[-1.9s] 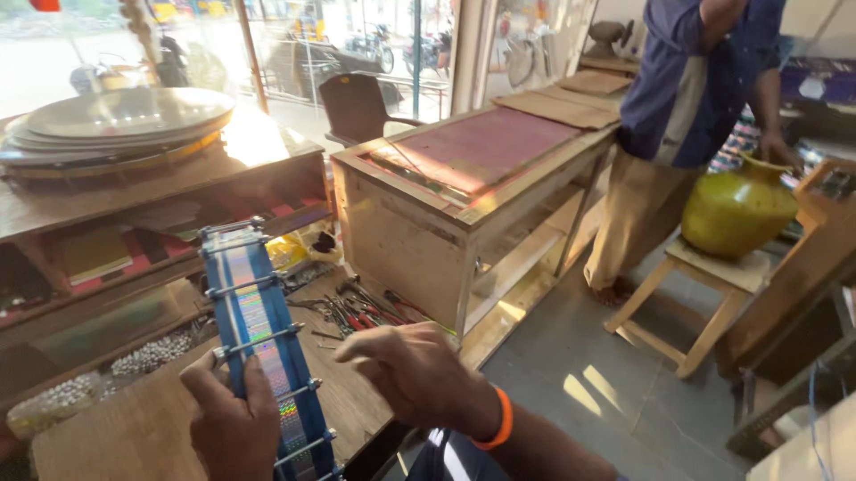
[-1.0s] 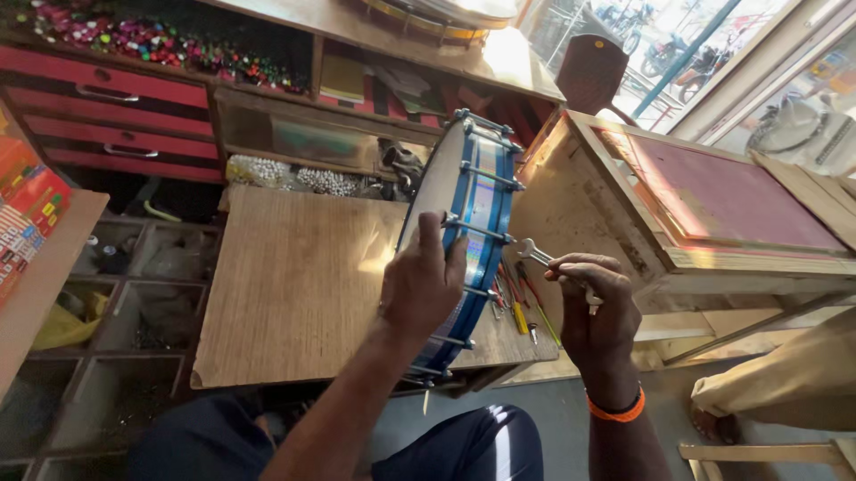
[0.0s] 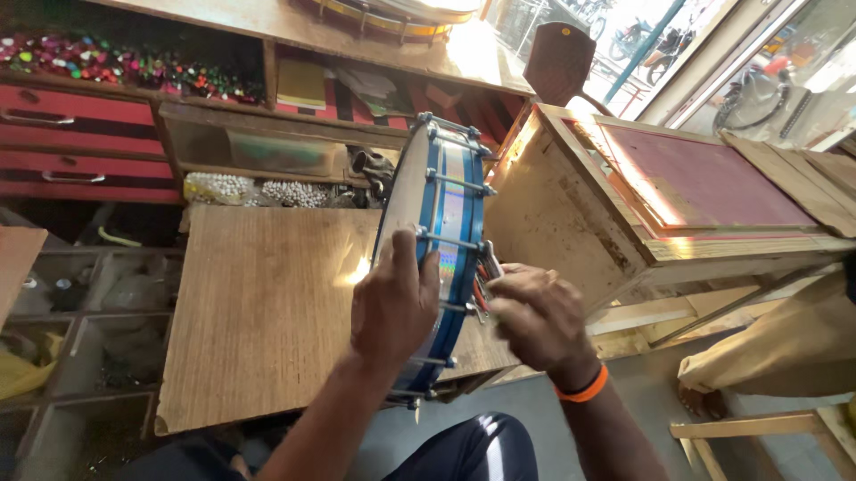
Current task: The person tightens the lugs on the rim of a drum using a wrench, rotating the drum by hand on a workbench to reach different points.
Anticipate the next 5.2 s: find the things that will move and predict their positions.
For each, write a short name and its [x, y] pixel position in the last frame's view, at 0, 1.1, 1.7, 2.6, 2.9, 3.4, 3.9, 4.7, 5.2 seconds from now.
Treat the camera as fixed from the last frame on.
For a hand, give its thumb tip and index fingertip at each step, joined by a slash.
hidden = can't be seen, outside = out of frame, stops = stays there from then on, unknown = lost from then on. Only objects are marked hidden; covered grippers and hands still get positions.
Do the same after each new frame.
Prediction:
blue drum with holographic band: [439, 254] [429, 260] [429, 255] [436, 237] [430, 247] [432, 252] [427, 319] [428, 286] [427, 275]
silver open-end wrench: [496, 269] [523, 266] [495, 269] [497, 248] [518, 252] [444, 419] [444, 451] [440, 424] [443, 411]
small metal drum key: [417, 234] [421, 221] [422, 217] [420, 218] [399, 222] [398, 239] [416, 220] [403, 226] [405, 250]
left hand: [437, 255]/[414, 238] [438, 240]/[414, 224] [439, 237]/[416, 223] [436, 243]/[415, 221] [421, 241]/[394, 221] [420, 259]/[392, 242] [438, 239]/[407, 212] [397, 242]/[403, 229] [394, 263]/[400, 243]
right hand: [485, 313]/[494, 303] [528, 279]/[536, 282] [475, 315]/[477, 313] [513, 241]/[517, 240] [539, 264]/[549, 254] [440, 394]/[432, 371] [435, 418]/[427, 398] [439, 401]/[446, 358] [441, 383]/[443, 354]

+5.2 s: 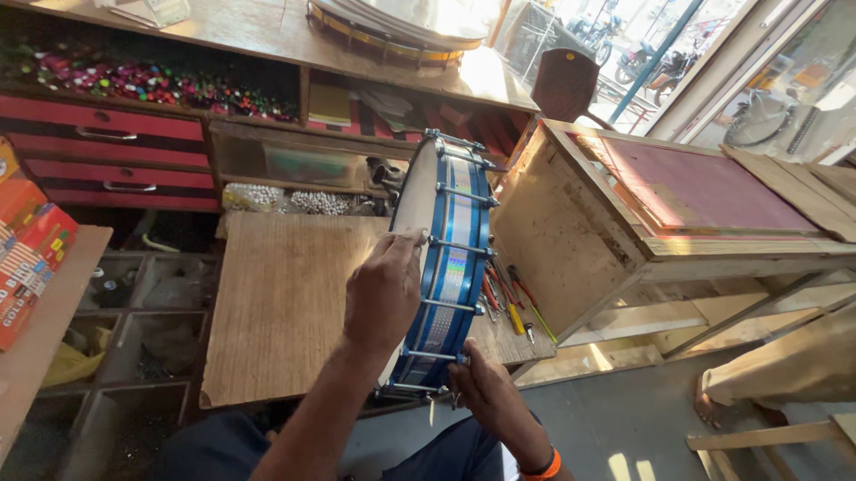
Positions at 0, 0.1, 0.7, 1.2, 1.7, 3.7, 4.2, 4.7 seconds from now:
blue drum with holographic band: [441, 265] [440, 264] [455, 248] [441, 231] [438, 228] hidden hidden [436, 223]
silver open-end wrench: [456, 394] [454, 393] [449, 376] [504, 337] [580, 282] [685, 350] [577, 333] [529, 284]
small metal drum key: [423, 237] [423, 237] [426, 226] [404, 219] [392, 220] hidden hidden hidden
left hand: [413, 247]/[419, 231] [412, 249]/[418, 233] [446, 244]/[417, 233] [417, 236]/[402, 234] [413, 230]/[402, 229] unknown
right hand: [454, 368]/[456, 343] [454, 369]/[454, 346] [453, 374]/[458, 349] [504, 333]/[500, 316] [558, 279]/[565, 269] [687, 355]/[700, 348] [574, 317]/[585, 298] [507, 285]/[521, 269]

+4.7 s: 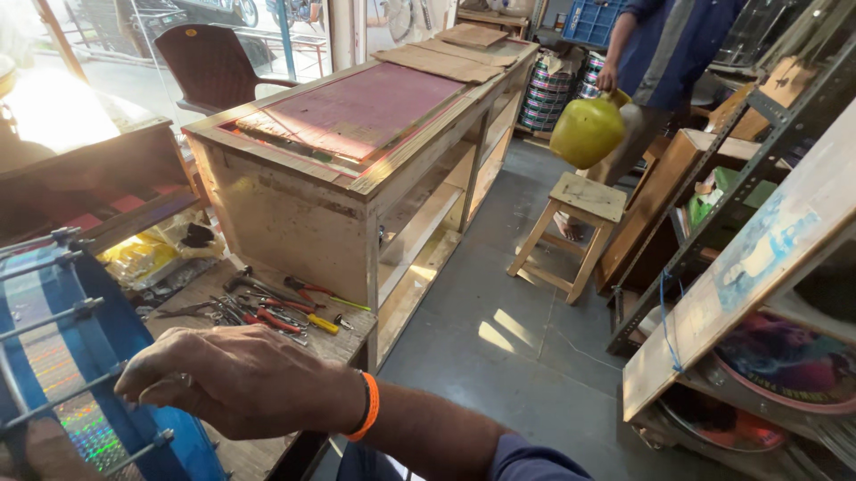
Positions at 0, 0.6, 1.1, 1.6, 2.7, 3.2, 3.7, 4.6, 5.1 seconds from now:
blue drum with holographic band: [78, 367] [83, 405] [82, 406] [77, 410] [83, 407] [80, 404] [74, 411] [83, 399] [77, 406]
silver open-end wrench: [183, 381] [192, 336] [132, 375] [155, 384] [162, 350] [159, 370] [121, 367] [159, 345] [154, 368]
small metal drum key: hidden outside [13, 413] [5, 414] [18, 406] [16, 404] [22, 414] [14, 394] [12, 399]
left hand: [102, 401]/[36, 408] [57, 408]/[1, 426] [61, 405]/[8, 418] [58, 408]/[1, 419] [72, 398]/[11, 414] [68, 397]/[10, 411] [71, 410]/[19, 419] [68, 390]/[7, 403] [63, 395]/[3, 405]
right hand: [154, 408]/[152, 380] [206, 323]/[204, 311] [149, 375]/[142, 372] [181, 444]/[164, 459] [185, 345]/[190, 344] [185, 422]/[178, 414] [127, 364]/[135, 355] [184, 340]/[184, 343] [176, 430]/[169, 414]

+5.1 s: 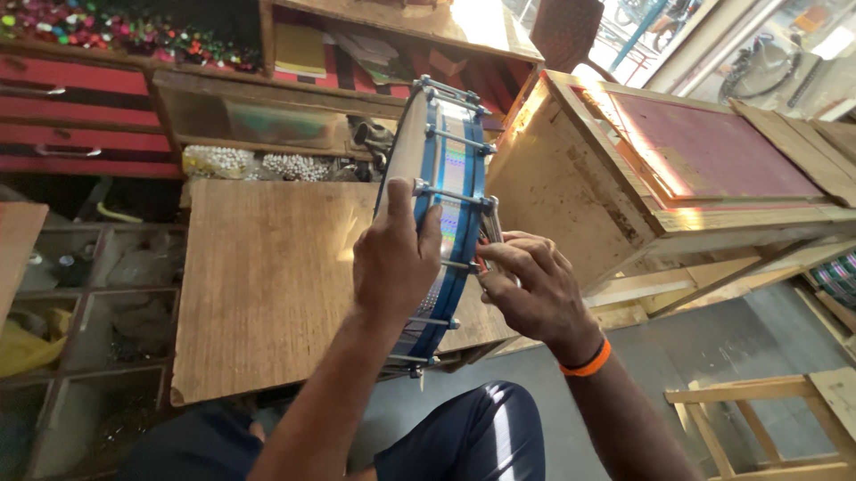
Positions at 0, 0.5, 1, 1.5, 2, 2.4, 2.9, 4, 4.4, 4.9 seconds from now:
blue drum with holographic band: [435, 220] [438, 210] [442, 228] [429, 225] [431, 218] [430, 213] [431, 211] [441, 241] [443, 240] [446, 234]
silver open-end wrench: [498, 238] [508, 182] [527, 155] [548, 211] [505, 222] [494, 223] [522, 158] [446, 394] [449, 397] [453, 390]
small metal drum key: [416, 187] [423, 182] [415, 183] [416, 184] [419, 182] [422, 181] [429, 178] [404, 216] [418, 230] [424, 210]
left hand: [435, 208]/[410, 187] [438, 209]/[417, 190] [433, 209]/[409, 189] [436, 206]/[411, 190] [439, 201]/[414, 184] [437, 205]/[414, 188] [446, 202]/[424, 178] [404, 222]/[407, 211] [411, 236]/[417, 220] [430, 229]/[417, 215]
right hand: [472, 286]/[485, 275] [544, 121]/[516, 140] [545, 121]/[533, 110] [578, 205]/[585, 200] [502, 248]/[504, 249] [474, 265]/[483, 253] [556, 104]/[537, 122] [443, 350]/[438, 326] [444, 350]/[435, 323] [445, 343]/[434, 323]

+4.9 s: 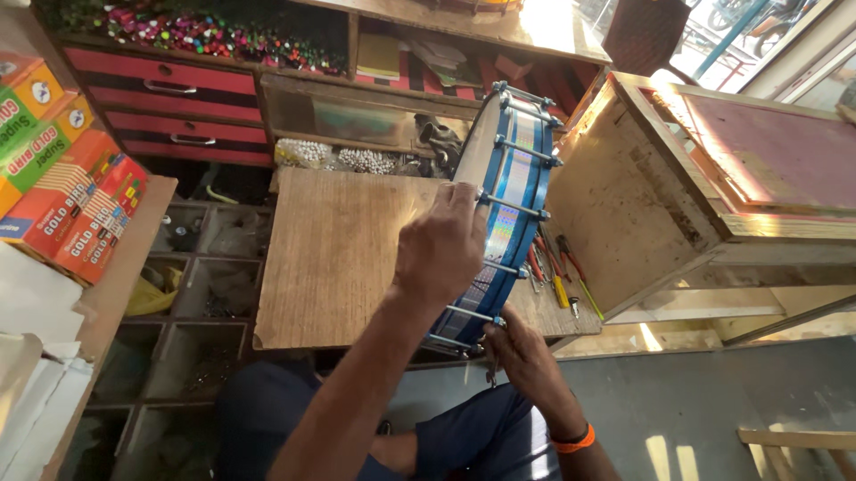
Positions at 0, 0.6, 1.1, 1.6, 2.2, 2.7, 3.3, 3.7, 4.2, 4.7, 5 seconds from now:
blue drum with holographic band: [498, 220] [498, 211] [496, 210] [497, 204] [496, 212] [496, 211] [497, 205] [497, 203] [496, 211] [497, 205] [497, 201]
silver open-end wrench: [492, 370] [598, 273] [579, 239] [546, 234] [562, 170] [592, 235] [556, 232] [570, 169] [591, 222] [553, 232] [565, 210]
left hand: [482, 212]/[470, 199] [494, 203]/[475, 189] [496, 203]/[477, 189] [497, 200]/[478, 186] [495, 211]/[474, 199] [498, 202]/[477, 185] [497, 200]/[479, 181] stops
right hand: [489, 326]/[480, 306] [616, 263]/[613, 258] [586, 250]/[592, 251] [513, 286]/[523, 276] [580, 118]/[563, 139] [616, 248]/[617, 251] [533, 270]/[546, 258] [592, 103]/[578, 123] [619, 226]/[621, 226] [529, 268]/[532, 265] [584, 204]/[577, 206]

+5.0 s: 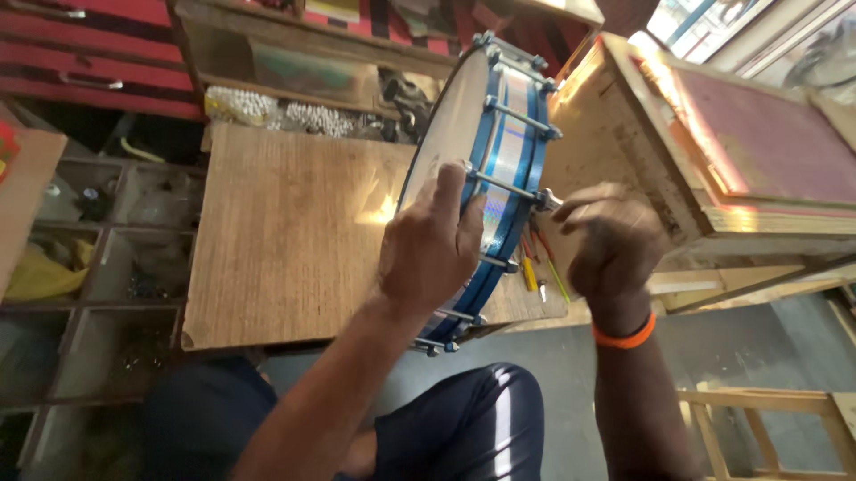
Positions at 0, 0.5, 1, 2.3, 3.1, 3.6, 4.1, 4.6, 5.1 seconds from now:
blue drum with holographic band: [479, 190] [471, 196] [470, 199] [489, 199] [482, 239] [459, 238] [458, 232] [465, 223] [471, 233]
silver open-end wrench: [564, 207] [625, 156] [579, 224] [585, 199] [626, 322] [467, 379] [475, 369] [479, 363] [631, 250]
small metal drum key: [467, 170] [461, 150] [459, 167] [458, 174] [449, 212] [459, 118] [437, 173] [432, 172] [442, 167]
left hand: [482, 187]/[462, 162] [481, 177]/[454, 154] [473, 199]/[454, 168] [468, 225]/[453, 167] [468, 250]/[443, 201] [471, 158]/[454, 114] [433, 188]/[436, 160] [458, 212]/[419, 184] [463, 201]/[438, 165]
right hand: [589, 200]/[580, 204] [713, 99]/[676, 105] [596, 235]/[604, 242] [575, 207]/[578, 226] [620, 311]/[631, 296] [462, 334]/[457, 309] [467, 315]/[462, 299] [466, 312]/[463, 293] [655, 249]/[660, 238]

